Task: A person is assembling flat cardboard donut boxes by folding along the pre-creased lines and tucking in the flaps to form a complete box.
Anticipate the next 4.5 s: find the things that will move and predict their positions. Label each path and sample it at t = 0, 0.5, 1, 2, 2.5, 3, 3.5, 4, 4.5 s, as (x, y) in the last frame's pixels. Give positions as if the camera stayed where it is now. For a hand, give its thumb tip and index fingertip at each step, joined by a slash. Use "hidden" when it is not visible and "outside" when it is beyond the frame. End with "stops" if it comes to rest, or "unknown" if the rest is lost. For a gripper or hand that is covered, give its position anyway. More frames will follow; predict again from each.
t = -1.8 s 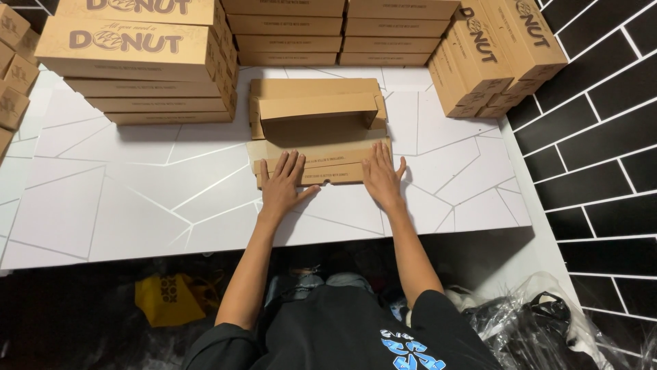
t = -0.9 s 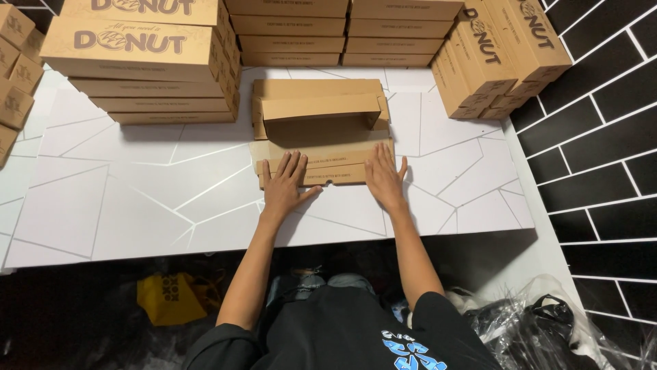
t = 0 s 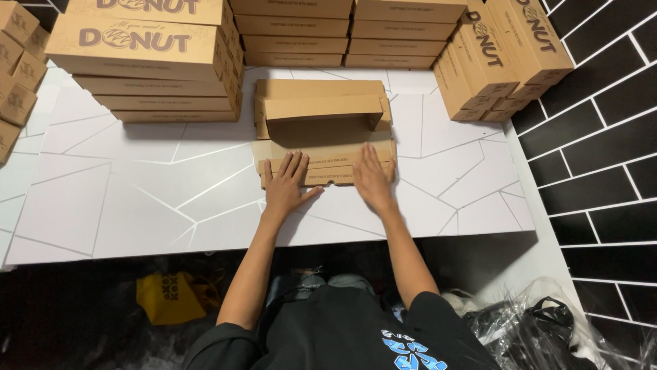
left hand: (322, 189)/(307, 156) (324, 188)/(308, 156) (323, 188)/(308, 156) (320, 185)/(309, 158) (319, 184)/(309, 158) (318, 182)/(307, 158) (311, 176)/(308, 158) stops
right hand: (353, 162)/(360, 148) (316, 168)/(323, 152) (361, 162)/(367, 148) (369, 162)/(374, 148) (352, 166)/(359, 151) (322, 170)/(324, 156) (372, 164)/(379, 151) (315, 170)/(317, 155) (368, 165)/(377, 151)

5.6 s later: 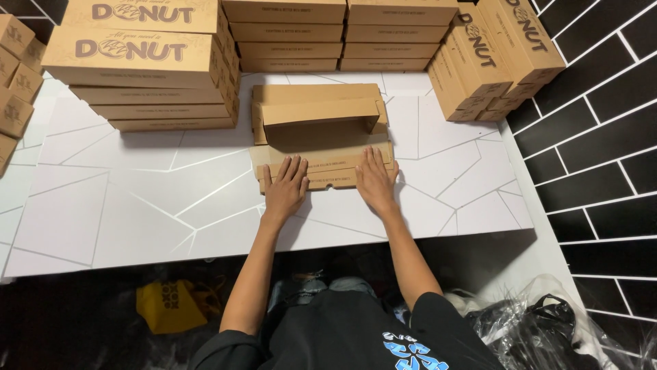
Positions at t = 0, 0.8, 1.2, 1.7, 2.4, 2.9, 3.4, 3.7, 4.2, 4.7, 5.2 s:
right hand: (358, 166)/(363, 152) (352, 167)/(355, 152) (333, 171)/(338, 156) (341, 170)/(344, 155) (309, 174)/(313, 157) (366, 165)/(374, 151) (313, 174)/(315, 158) (362, 165)/(368, 151) (311, 173)/(314, 156) (367, 165)/(372, 150) (308, 174)/(310, 158)

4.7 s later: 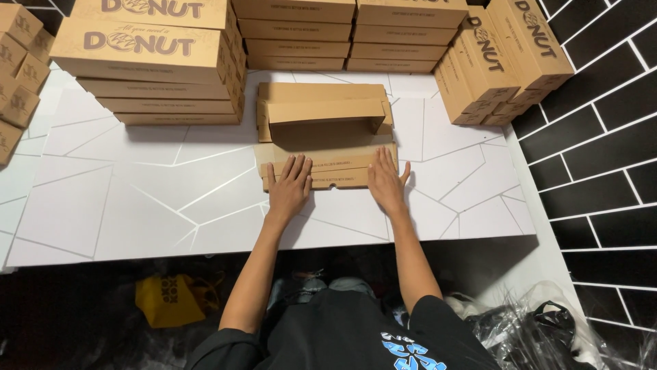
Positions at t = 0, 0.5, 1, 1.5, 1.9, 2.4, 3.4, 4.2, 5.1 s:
left hand: (309, 177)/(311, 159) (308, 178)/(310, 161) (304, 174)/(305, 159) (263, 176)/(264, 172) (265, 169)/(268, 167) (266, 168)/(258, 159) (275, 164)/(264, 150) (273, 158)/(265, 151) (281, 161)/(278, 163)
right hand: (370, 165)/(376, 151) (311, 172)/(314, 156) (382, 162)/(389, 150) (395, 162)/(394, 156) (391, 160)/(384, 155) (386, 163)/(383, 161) (375, 158)/(379, 154) (276, 176)/(276, 156) (276, 178)/(279, 161)

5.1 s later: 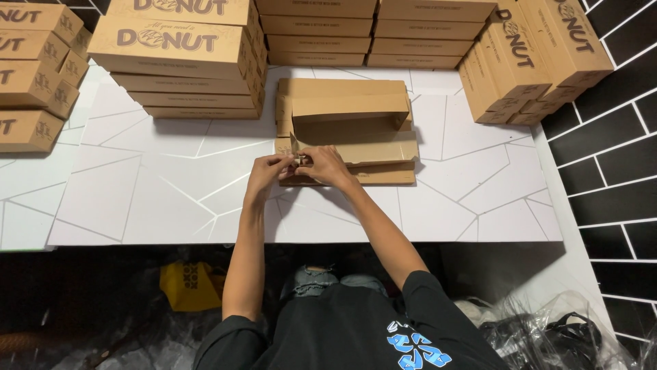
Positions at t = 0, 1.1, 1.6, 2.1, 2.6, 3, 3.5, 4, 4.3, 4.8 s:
left hand: (299, 157)/(296, 158) (295, 165)/(288, 160) (295, 167)/(291, 161) (304, 167)/(295, 158) (341, 153)/(336, 142) (405, 149)/(406, 143) (405, 149)/(403, 149) stops
right hand: (294, 173)/(297, 156) (295, 173)/(294, 159) (299, 163)/(294, 158) (301, 162)/(299, 160) (430, 155)/(430, 154) (412, 152)/(411, 148) (413, 153)/(417, 148) (411, 154)/(413, 148) (405, 156)/(412, 149) (406, 155)/(406, 151)

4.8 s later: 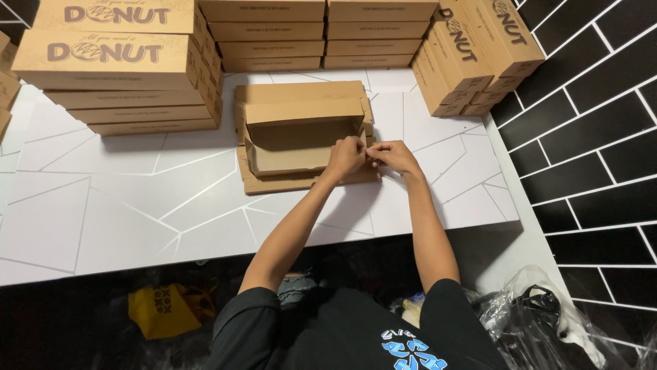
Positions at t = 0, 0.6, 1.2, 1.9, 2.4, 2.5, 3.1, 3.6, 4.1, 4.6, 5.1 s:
brown cardboard donut box: (307, 136) (315, 133) (297, 141) (300, 138) (299, 147) (299, 149) (298, 147) (300, 145) (456, 51) (479, 51) (469, 34)
left hand: (364, 150)/(363, 148) (343, 193)/(347, 187) (231, 131)/(243, 124) (235, 143)/(239, 116) (241, 171)/(242, 154) (243, 176)/(243, 160) (255, 162)/(243, 161) (250, 150)/(233, 143) (237, 150)/(223, 150) (239, 161)/(233, 158) (238, 161)/(235, 160)
right hand: (366, 153)/(366, 150) (380, 113)/(382, 109) (366, 101)/(365, 111) (368, 131)/(350, 103) (354, 162)/(348, 137) (350, 167)/(347, 142) (345, 154)/(345, 147) (362, 151)/(363, 150) (489, 101)/(492, 108) (511, 88)/(505, 98) (490, 65)/(493, 78)

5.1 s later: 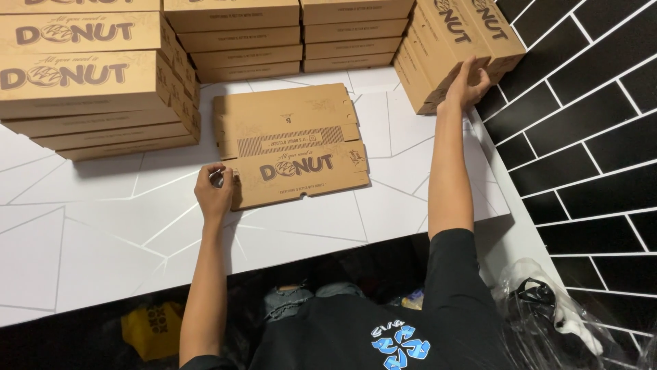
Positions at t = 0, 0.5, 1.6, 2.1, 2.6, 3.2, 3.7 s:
left hand: (226, 170)/(223, 168) (224, 171)/(224, 171) (259, 168)/(236, 169) (267, 172)/(248, 157) stops
right hand: (475, 55)/(478, 68) (499, 51)/(510, 66) (313, 158)/(324, 136) stops

